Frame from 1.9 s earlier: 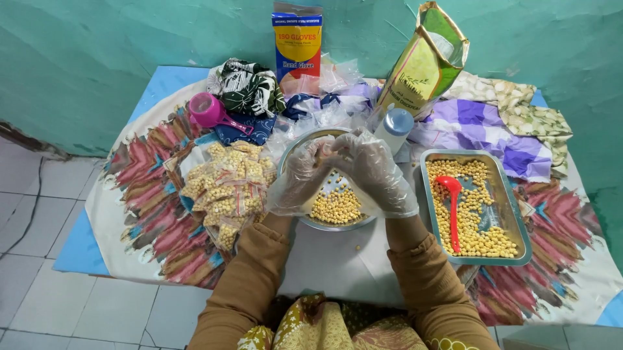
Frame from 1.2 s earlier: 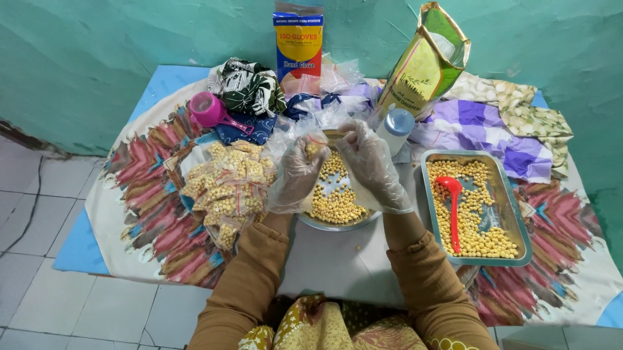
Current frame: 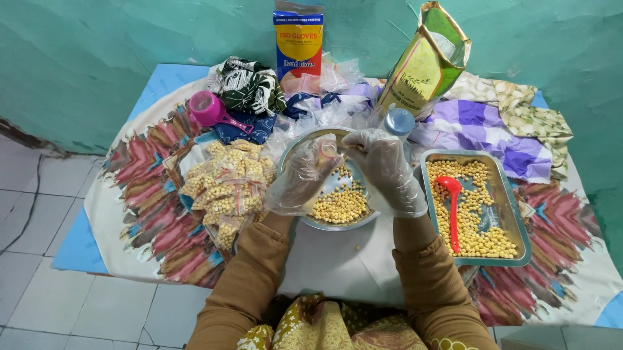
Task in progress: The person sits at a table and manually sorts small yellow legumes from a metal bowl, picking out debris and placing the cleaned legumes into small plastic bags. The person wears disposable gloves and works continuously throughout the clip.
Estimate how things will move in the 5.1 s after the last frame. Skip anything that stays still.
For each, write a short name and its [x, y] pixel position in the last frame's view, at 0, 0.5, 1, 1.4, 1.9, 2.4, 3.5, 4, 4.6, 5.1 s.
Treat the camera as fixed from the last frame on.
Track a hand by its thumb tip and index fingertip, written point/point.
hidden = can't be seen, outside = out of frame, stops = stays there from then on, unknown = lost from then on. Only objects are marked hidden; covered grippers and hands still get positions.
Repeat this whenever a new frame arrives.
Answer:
small clear zip bag of legumes: [324, 152] [329, 158] [324, 154] [309, 145] [309, 145] [322, 152] [321, 157] [294, 160] [220, 179] [192, 176]
left hand: [342, 155]/[334, 146] [346, 168]/[336, 147] [359, 154]/[352, 145] [326, 143]/[317, 134] [329, 145]/[321, 135] [344, 156]/[336, 148] [347, 162]/[343, 152] [316, 149]/[318, 151] [254, 170]/[255, 170] [221, 180]/[217, 167]
right hand: [341, 153]/[342, 146] [334, 155]/[327, 145] [340, 143]/[336, 138] [332, 207]/[326, 187] [331, 203]/[327, 205] [343, 144]/[344, 142] [330, 158]/[335, 154] [316, 145]/[318, 137] [257, 158]/[268, 167] [230, 155]/[237, 149]

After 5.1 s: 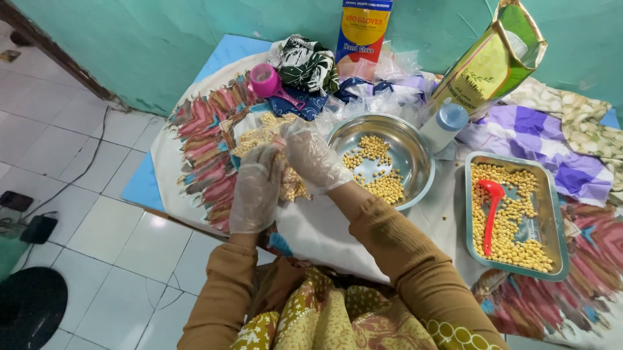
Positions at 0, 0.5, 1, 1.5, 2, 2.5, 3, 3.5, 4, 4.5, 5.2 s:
small clear zip bag of legumes: [278, 152] [302, 160] [336, 146] stops
small clear zip bag of legumes: hidden hidden hidden hidden [385, 102] [385, 122] [383, 138] [386, 138] [387, 137] [384, 140] [384, 144]
left hand: [279, 160]/[277, 146] [292, 150]/[291, 140] [380, 91]/[383, 84] [381, 122]/[390, 115] [394, 105]/[396, 91] [397, 117]/[392, 104] [375, 142]/[376, 135] [391, 160]/[374, 139] [406, 143]/[383, 131] [385, 152]/[374, 146] [383, 142]/[375, 132]
right hand: [285, 136]/[292, 131] [296, 136]/[302, 135] [363, 119]/[371, 110] [390, 108]/[397, 98] [389, 102]/[395, 103] [382, 128]/[384, 133] [386, 147]/[391, 134] [380, 145]/[383, 137] [378, 145]/[377, 139] [378, 147]/[379, 139] [381, 146]/[381, 145]

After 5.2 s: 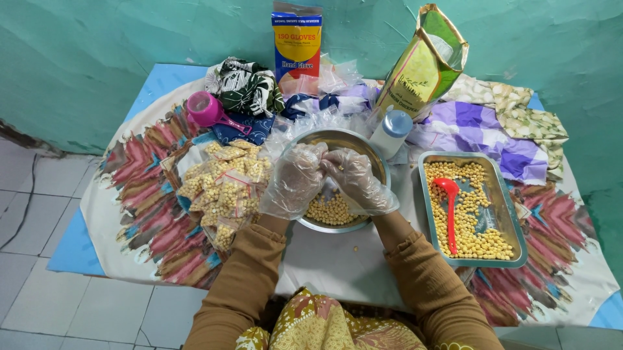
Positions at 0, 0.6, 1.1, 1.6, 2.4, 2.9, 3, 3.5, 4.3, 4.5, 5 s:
small clear zip bag of legumes: [322, 158] [325, 158] [317, 154] [315, 154] [330, 168] [328, 167] [328, 161] [327, 134] [329, 158] [326, 161] [313, 140]
left hand: [322, 156]/[313, 147] [331, 159]/[325, 154] [337, 157]/[329, 143] [336, 155]/[326, 138] [352, 175]/[349, 158] [351, 174]/[349, 156] [345, 167]/[340, 150] [343, 144]/[337, 125] [343, 174]/[340, 155] [344, 177]/[343, 159] [327, 144]/[319, 128]
right hand: [318, 162]/[318, 160] [323, 164]/[321, 159] [337, 167]/[339, 156] [332, 217]/[328, 200] [331, 169]/[328, 161] [336, 164]/[338, 160] [341, 163]/[345, 160] [314, 213]/[322, 190] [341, 162]/[338, 156] [338, 163]/[334, 155] [335, 198]/[331, 181]

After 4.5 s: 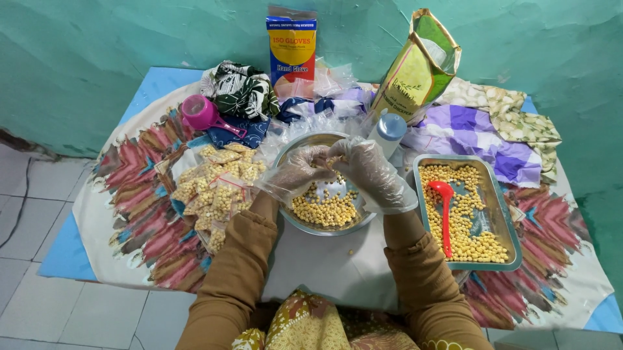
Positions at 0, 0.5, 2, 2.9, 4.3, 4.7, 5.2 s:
small clear zip bag of legumes: [321, 161] [308, 141] [324, 158] [306, 142] [326, 163] [330, 164] [320, 149]
left hand: [339, 178]/[338, 160] [322, 145]/[314, 129] [339, 175]/[338, 159] [323, 142]/[313, 143] [347, 174]/[341, 172] [342, 179]/[333, 174] [335, 153]/[332, 144]
right hand: [332, 164]/[329, 156] [330, 198]/[326, 182] [334, 163]/[331, 154] [325, 192]/[328, 175] [330, 161]/[329, 152] [341, 155]/[327, 147] [337, 172]/[341, 166]

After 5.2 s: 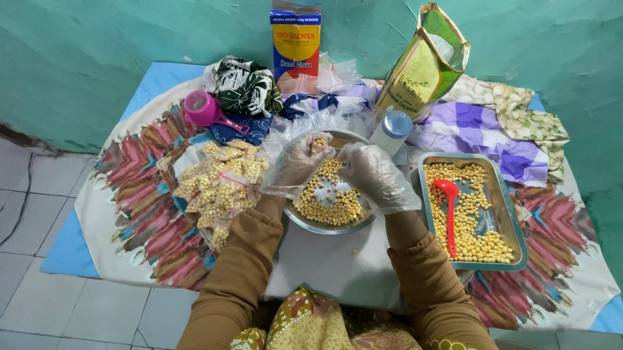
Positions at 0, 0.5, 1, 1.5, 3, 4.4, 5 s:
small clear zip bag of legumes: [319, 145] [314, 141] [325, 157] [328, 155] [285, 158] [255, 158] [222, 169]
left hand: [334, 150]/[331, 140] [331, 146]/[325, 138] [343, 166]/[339, 159] [344, 164]/[339, 162] [296, 150]/[298, 156] [259, 140]/[255, 141] [320, 100]/[316, 110]
right hand: [337, 168]/[340, 163] [326, 201]/[324, 200] [329, 158]/[330, 149] [328, 153]/[330, 145] [291, 157]/[294, 150] [253, 157]/[258, 149] [308, 106]/[311, 109]

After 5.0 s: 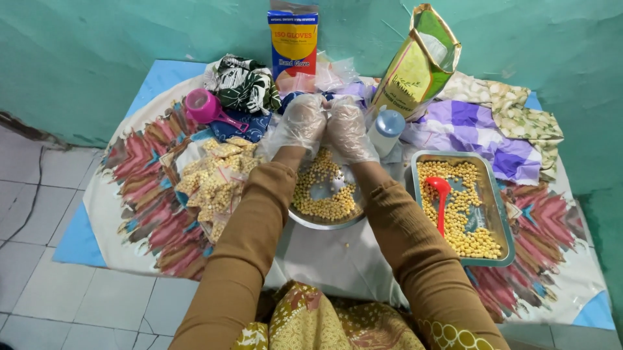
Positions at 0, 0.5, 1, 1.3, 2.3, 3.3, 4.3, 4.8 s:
small empty clear zip bag: hidden hidden hidden [330, 106] [324, 145] [326, 146] [328, 150] [327, 153]
left hand: [330, 102]/[326, 111] [330, 127]/[332, 122] [326, 113]/[329, 110] [327, 106]/[329, 94] [331, 154]/[331, 139] [343, 154]/[336, 133] [342, 148]/[332, 138] [335, 152]/[329, 146]
right hand: [317, 109]/[321, 112] [328, 132]/[335, 129] [335, 116]/[344, 106] [340, 102]/[342, 95] [328, 152]/[328, 141] [336, 145]/[336, 139] [329, 151]/[326, 148] [325, 154]/[323, 150]

